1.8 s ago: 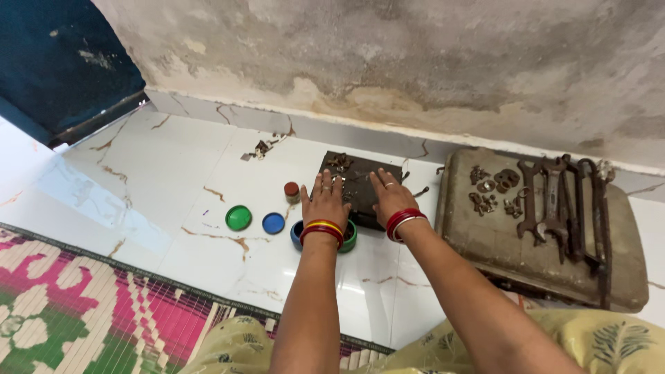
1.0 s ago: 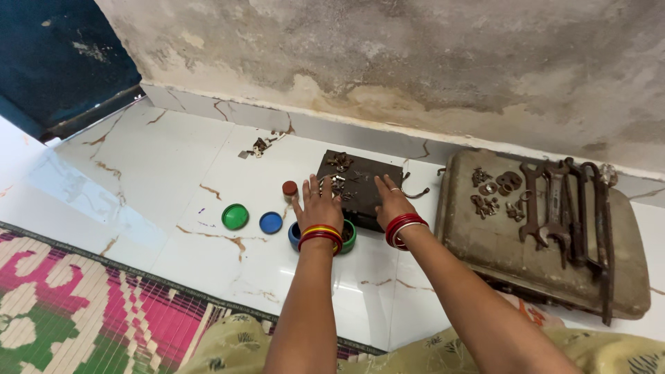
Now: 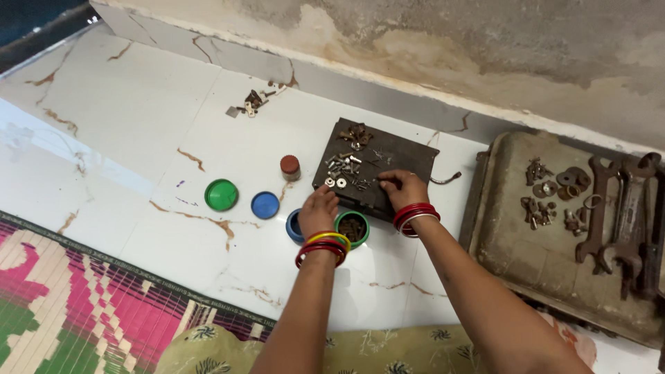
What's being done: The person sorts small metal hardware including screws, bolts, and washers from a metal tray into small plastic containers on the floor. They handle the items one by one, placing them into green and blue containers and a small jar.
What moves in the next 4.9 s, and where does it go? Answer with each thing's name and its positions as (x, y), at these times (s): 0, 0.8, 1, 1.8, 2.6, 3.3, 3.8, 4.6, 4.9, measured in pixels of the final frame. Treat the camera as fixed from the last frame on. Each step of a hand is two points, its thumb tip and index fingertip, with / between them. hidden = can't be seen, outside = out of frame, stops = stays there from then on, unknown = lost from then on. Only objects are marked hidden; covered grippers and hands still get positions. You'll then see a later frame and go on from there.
blue plastic container: (297, 224) (297, 224) (321, 217) (308, 213) (297, 213) stops
green plastic container: (351, 229) (367, 229) (366, 228) (351, 216) stops
left hand: (322, 194)/(325, 187) (308, 219)/(299, 204) (333, 236)/(309, 201) (324, 227)/(297, 202) (334, 165)/(334, 154) (339, 154)/(348, 151) (340, 157)/(348, 153) (327, 163)/(336, 159) (332, 161)/(341, 157)
right hand: (382, 184)/(382, 177) (360, 220)/(358, 212) (365, 248)/(358, 221) (355, 235)/(377, 198) (405, 153)/(407, 144) (388, 131)/(390, 125) (396, 127)/(396, 120) (397, 146)/(395, 138) (393, 149)/(394, 133)

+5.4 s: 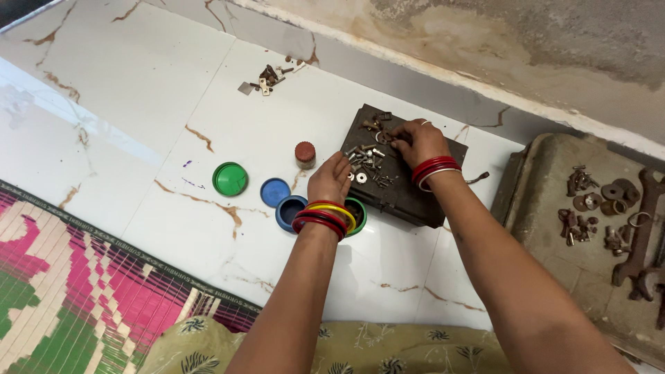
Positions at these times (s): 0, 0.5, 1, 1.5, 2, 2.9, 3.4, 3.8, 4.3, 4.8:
right hand: (394, 143)/(395, 134) (396, 147)/(400, 140) (384, 153)/(386, 147) (367, 168)/(365, 163) (391, 144)/(386, 125) (399, 136)/(398, 126) (385, 141)/(389, 127) (391, 143)/(397, 138) (373, 158)/(370, 152) (380, 143)/(384, 131)

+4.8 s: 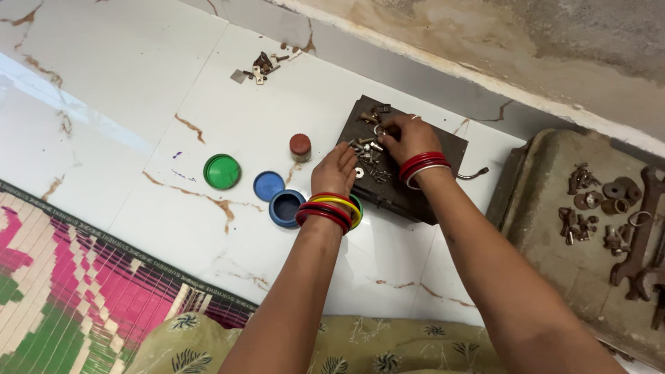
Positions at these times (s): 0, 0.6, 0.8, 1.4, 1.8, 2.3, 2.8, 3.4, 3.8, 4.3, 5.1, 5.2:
right hand: (381, 139)/(386, 127) (392, 143)/(395, 137) (388, 140)/(392, 132) (388, 136)/(390, 133) (386, 138)/(388, 135) (389, 139)/(385, 132) (386, 139)/(390, 125) (376, 159)/(380, 153) (374, 157)/(373, 151) (381, 134)/(387, 126) (367, 170)/(370, 164) (362, 185)/(363, 178)

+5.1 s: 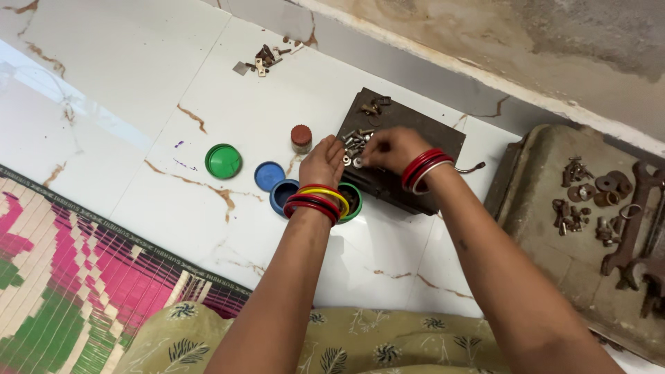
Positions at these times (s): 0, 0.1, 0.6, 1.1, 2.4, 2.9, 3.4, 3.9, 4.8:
right hand: (367, 163)/(370, 157) (361, 178)/(362, 171) (384, 134)/(380, 123) (384, 135)/(384, 127) (368, 141)/(366, 132) (372, 121)/(374, 107) (375, 111)/(377, 108) (363, 159)/(359, 154) (361, 211)/(349, 203)

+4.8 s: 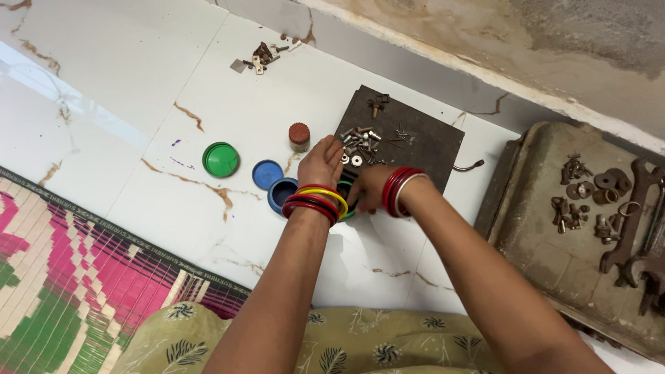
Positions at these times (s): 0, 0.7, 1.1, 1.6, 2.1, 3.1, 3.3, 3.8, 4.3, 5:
short dark metal fitting: (382, 98) (382, 98) (382, 98) (382, 98) (382, 98) (382, 98) (382, 98) (382, 100) (383, 111) hidden
left hand: (320, 140)/(331, 137) (318, 141)/(330, 137) (319, 139)/(331, 136) (317, 137)/(329, 134) (318, 138)/(328, 135) (317, 139)/(327, 136) (317, 139)/(327, 136) (317, 138)/(329, 135) (316, 139)/(326, 136) (312, 149)/(320, 145)
right hand: (361, 210)/(349, 202) (361, 222)/(341, 199) (357, 178)/(352, 172) (381, 118)/(378, 103) (379, 123)/(378, 108) (355, 154)/(351, 147) (370, 133)/(368, 123) (383, 114)/(383, 87) (384, 120)/(385, 109) (359, 161)/(354, 154)

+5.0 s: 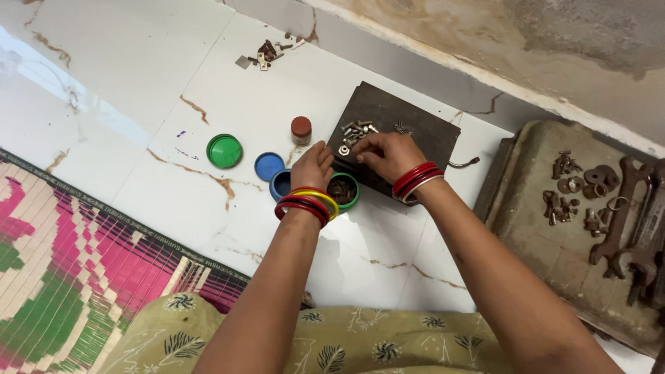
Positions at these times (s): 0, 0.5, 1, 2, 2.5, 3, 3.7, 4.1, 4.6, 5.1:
flat silver washer: (364, 161) (364, 161) (364, 161) (353, 186) hidden hidden (351, 193) stops
left hand: (313, 146)/(322, 143) (327, 197)/(338, 185) (331, 196)/(331, 199) (327, 169)/(333, 158) (328, 184)/(335, 178) (327, 169)/(332, 154) (333, 153)/(339, 138) (327, 153)/(332, 139) (323, 156)/(325, 142) (345, 198)/(348, 197)
right hand: (361, 159)/(357, 152) (365, 222)/(349, 191) (362, 216)/(351, 193) (358, 188)/(353, 179) (364, 216)/(350, 190) (362, 212)/(353, 185) (391, 161)/(391, 145) (371, 163)/(364, 147) (368, 156)/(364, 147) (375, 165)/(374, 160)

